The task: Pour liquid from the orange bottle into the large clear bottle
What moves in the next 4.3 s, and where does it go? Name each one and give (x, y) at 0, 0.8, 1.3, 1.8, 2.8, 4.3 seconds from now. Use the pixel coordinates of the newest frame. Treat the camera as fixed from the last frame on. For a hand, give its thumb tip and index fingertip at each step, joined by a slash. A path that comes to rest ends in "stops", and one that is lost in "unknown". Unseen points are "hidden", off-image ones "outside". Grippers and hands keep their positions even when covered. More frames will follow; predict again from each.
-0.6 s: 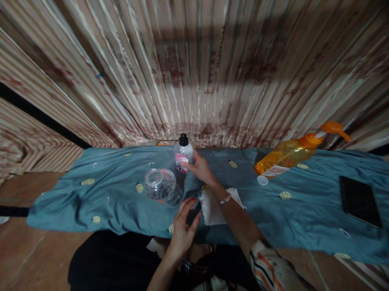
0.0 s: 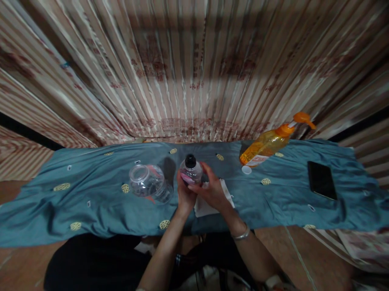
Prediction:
small clear bottle with pink label: (191, 175) (197, 184) (197, 183) (196, 182) (196, 183) (207, 185)
black bottle cap: (190, 161) (203, 170) (203, 170) (201, 169) (201, 169) (235, 179)
left hand: (197, 178)/(190, 169) (201, 189)/(193, 178) (199, 188)/(191, 178) (200, 189)/(189, 177) (201, 191)/(187, 176) (210, 196)/(191, 176)
right hand: (187, 183)/(195, 163) (190, 179)/(192, 163) (193, 180)/(199, 156) (193, 179)/(201, 161) (194, 179)/(192, 161) (214, 195)/(221, 177)

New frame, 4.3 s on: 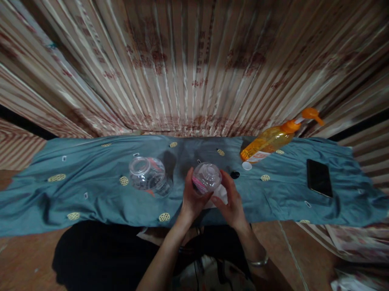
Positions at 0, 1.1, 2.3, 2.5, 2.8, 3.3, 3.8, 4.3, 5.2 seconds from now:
small clear bottle with pink label: (206, 179) (217, 184) (214, 165) (217, 165) (213, 168) (213, 169) (214, 169) (215, 168) (211, 169)
large clear bottle with orange-striped label: (150, 175) (151, 175) (150, 175) (150, 175) (156, 172) (172, 175) (170, 167) (170, 175) (164, 175)
left hand: (209, 191)/(190, 171) (163, 184)/(155, 182) (159, 183)/(153, 181) (159, 183)/(153, 181) (161, 183)/(155, 180) (180, 203)/(164, 185) (170, 196)/(157, 175) (157, 204)/(148, 175) (139, 197)/(142, 176)
right hand: (214, 190)/(221, 172) (204, 194)/(210, 185) (202, 176)/(207, 173) (203, 177)/(207, 171) (202, 182)/(208, 176) (200, 180)/(208, 175) (203, 180)/(208, 175) (203, 180)/(208, 173) (203, 182)/(208, 176)

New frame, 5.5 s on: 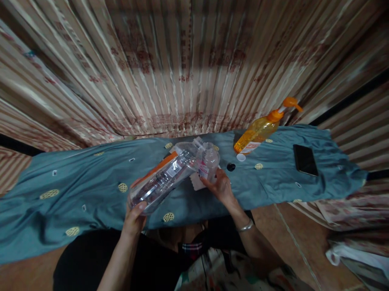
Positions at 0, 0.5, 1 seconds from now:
left hand: (142, 200)/(142, 182) (140, 201)/(135, 180) (140, 211)/(133, 186)

